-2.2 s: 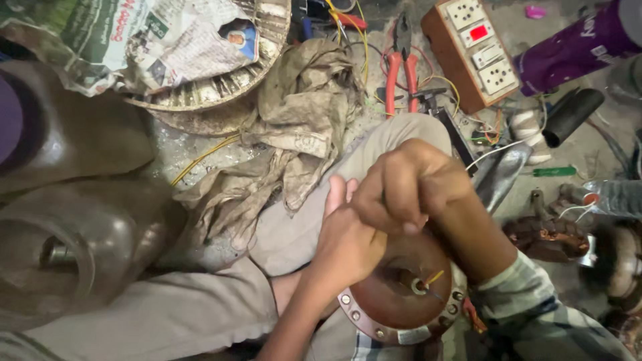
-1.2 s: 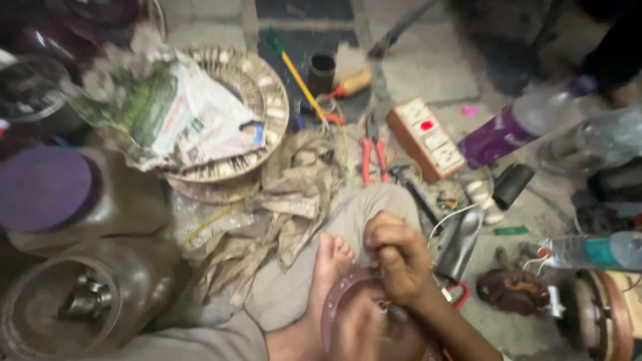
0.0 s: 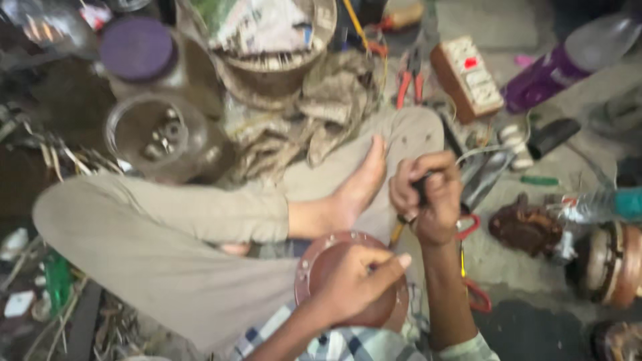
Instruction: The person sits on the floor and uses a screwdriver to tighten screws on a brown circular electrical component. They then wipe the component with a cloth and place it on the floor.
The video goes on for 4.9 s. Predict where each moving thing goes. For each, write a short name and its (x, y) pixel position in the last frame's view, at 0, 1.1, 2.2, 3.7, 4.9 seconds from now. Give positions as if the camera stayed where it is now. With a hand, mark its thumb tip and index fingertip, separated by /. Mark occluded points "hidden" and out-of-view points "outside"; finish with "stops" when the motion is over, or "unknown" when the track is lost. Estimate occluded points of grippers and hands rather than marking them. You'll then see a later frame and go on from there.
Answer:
brown round fan motor: (351, 283) (356, 275) (360, 268) (367, 269) (371, 271)
green-handled screwdriver with yellow shaft: (409, 209) (402, 208) (435, 212) (442, 210) (436, 226)
left hand: (406, 262)/(387, 284) (389, 255)/(376, 281) (385, 242)/(377, 271) (417, 237)/(417, 231) (414, 252)/(416, 242)
right hand: (438, 182)/(416, 179) (432, 185)/(412, 186) (511, 164)/(484, 174) (467, 189)/(447, 181) (451, 204)/(433, 213)

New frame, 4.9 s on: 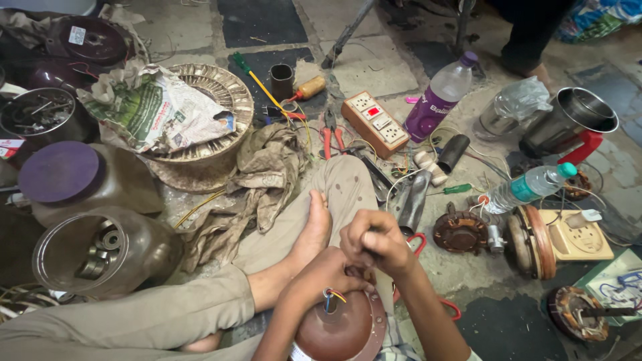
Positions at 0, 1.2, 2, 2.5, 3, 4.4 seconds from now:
brown round fan motor: (336, 323) (337, 324) (333, 313) (329, 312) (330, 312) (296, 269)
green-handled screwdriver with yellow shaft: (367, 259) (369, 261) (359, 239) (367, 244) (365, 248) (372, 260)
left hand: (368, 289)/(369, 279) (367, 293)/(373, 270) (358, 269)/(364, 258) (359, 270)/(362, 262) (350, 264)/(352, 256) (264, 235)/(290, 225)
right hand: (370, 235)/(363, 248) (378, 229)/(370, 246) (351, 228)/(345, 226) (387, 241)/(371, 230) (378, 249)/(371, 235) (400, 273)/(369, 249)

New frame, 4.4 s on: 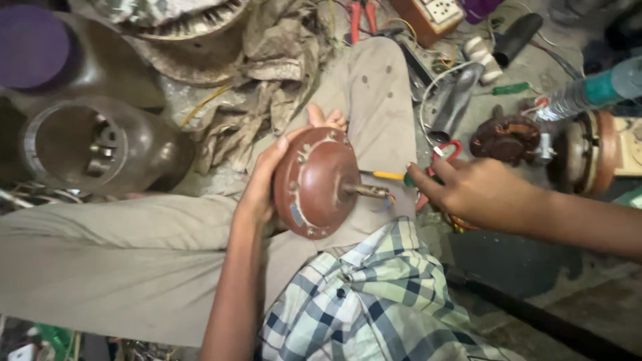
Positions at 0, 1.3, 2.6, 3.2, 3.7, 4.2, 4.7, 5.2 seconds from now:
brown round fan motor: (319, 183) (313, 178) (302, 186) (303, 184) (314, 190) (336, 212) (345, 210) (273, 205)
green-handled screwdriver with yellow shaft: (409, 179) (406, 184) (343, 153) (326, 141) (342, 141) (361, 162) (393, 148) (331, 168)
left hand: (283, 140)/(313, 130) (280, 142)/(317, 125) (265, 131)/(296, 134) (266, 130)/(302, 121) (287, 135)/(315, 127) (310, 155)/(337, 160) (304, 141)/(345, 140) (235, 130)/(286, 132)
right hand: (441, 197)/(408, 166) (415, 181)/(399, 179) (380, 178)/(346, 154) (383, 156)/(329, 150) (386, 145)/(332, 139) (403, 177)/(359, 159) (403, 144)/(386, 139) (374, 195)/(330, 171)

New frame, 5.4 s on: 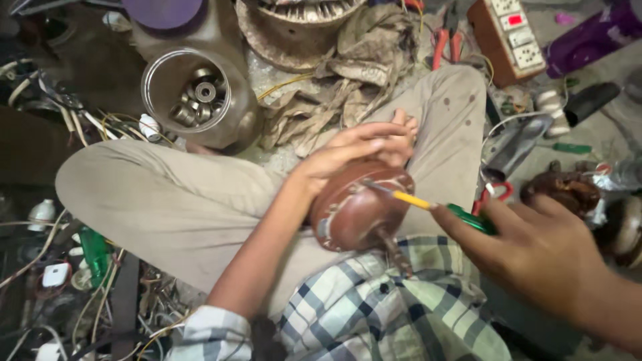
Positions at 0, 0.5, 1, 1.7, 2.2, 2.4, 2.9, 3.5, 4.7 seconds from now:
brown round fan motor: (361, 207) (382, 218) (375, 221) (373, 218) (372, 216) (372, 217) (373, 218) (375, 222) (369, 224)
green-handled screwdriver with yellow shaft: (439, 209) (455, 227) (457, 236) (441, 231) (441, 227) (441, 229) (439, 231) (441, 237) (440, 253)
left hand: (378, 146)/(401, 136) (416, 157)/(428, 191) (385, 149)/(398, 188) (384, 163)/(413, 176) (393, 167)/(418, 176) (393, 172)/(416, 176) (394, 174)/(415, 181) (389, 179)/(409, 177) (381, 180)/(401, 183)
right hand: (475, 248)/(433, 207) (475, 277)/(453, 229) (476, 268)/(464, 234) (478, 273)/(438, 229) (468, 274)/(441, 229) (466, 277)/(440, 228) (466, 278)/(443, 232) (489, 283)/(442, 239) (452, 256)/(430, 245)

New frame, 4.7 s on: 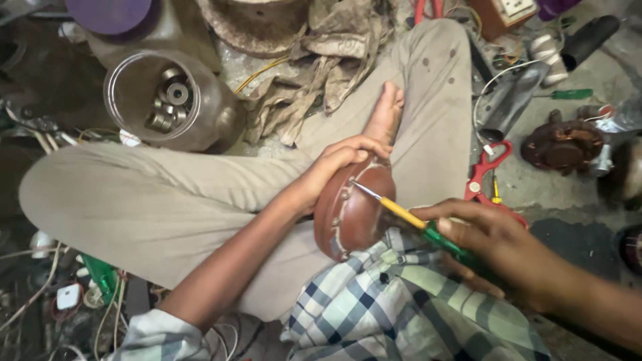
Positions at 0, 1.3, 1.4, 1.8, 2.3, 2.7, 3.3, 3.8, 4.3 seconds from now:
brown round fan motor: (354, 207) (345, 184) (347, 185) (343, 184) (346, 185) (344, 183) (340, 184) (346, 186) (381, 209)
green-handled screwdriver with yellow shaft: (428, 230) (441, 113) (441, 113) (438, 114) (439, 114) (438, 114) (436, 115) (454, 107) (488, 95)
left hand: (361, 159)/(384, 160) (383, 193)/(342, 152) (381, 197)/(349, 146) (355, 177)/(358, 167) (360, 189)/(364, 159) (381, 188)/(344, 163) (375, 183)/(337, 172) (363, 166)/(332, 137) (396, 188)/(365, 164)
right hand: (440, 232)/(419, 222) (447, 120)/(438, 100) (446, 120)/(437, 100) (444, 122)/(435, 102) (443, 123)/(436, 101) (442, 123)/(435, 100) (439, 125)/(434, 101) (470, 134)/(457, 97) outside/(503, 7)

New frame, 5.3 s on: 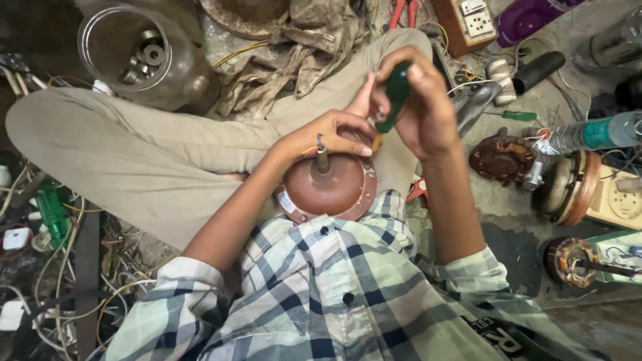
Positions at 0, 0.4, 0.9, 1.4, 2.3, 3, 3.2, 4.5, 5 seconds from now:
brown round fan motor: (327, 183) (327, 182) (333, 190) (330, 200) (328, 193) (331, 193) (330, 198) (330, 204) (325, 197)
green-handled screwdriver with yellow shaft: (384, 124) (381, 128) (386, 137) (391, 145) (394, 134) (392, 137) (403, 139) (399, 142) (296, 112)
left hand: (367, 155)/(376, 143) (368, 155)/(371, 149) (371, 153)/(377, 80) (370, 177)/(379, 167) (374, 164)/(384, 152) (378, 166)/(383, 151) (376, 176)/(385, 163) (374, 160)/(383, 158) (274, 166)/(282, 148)
right hand: (419, 69)/(389, 82) (416, 62)/(380, 90) (391, 124)/(390, 154) (409, 104)/(419, 134) (432, 114)/(426, 137) (414, 69)/(412, 118) (424, 116)/(410, 150) (433, 89)/(426, 116) (320, 43)/(315, 65)

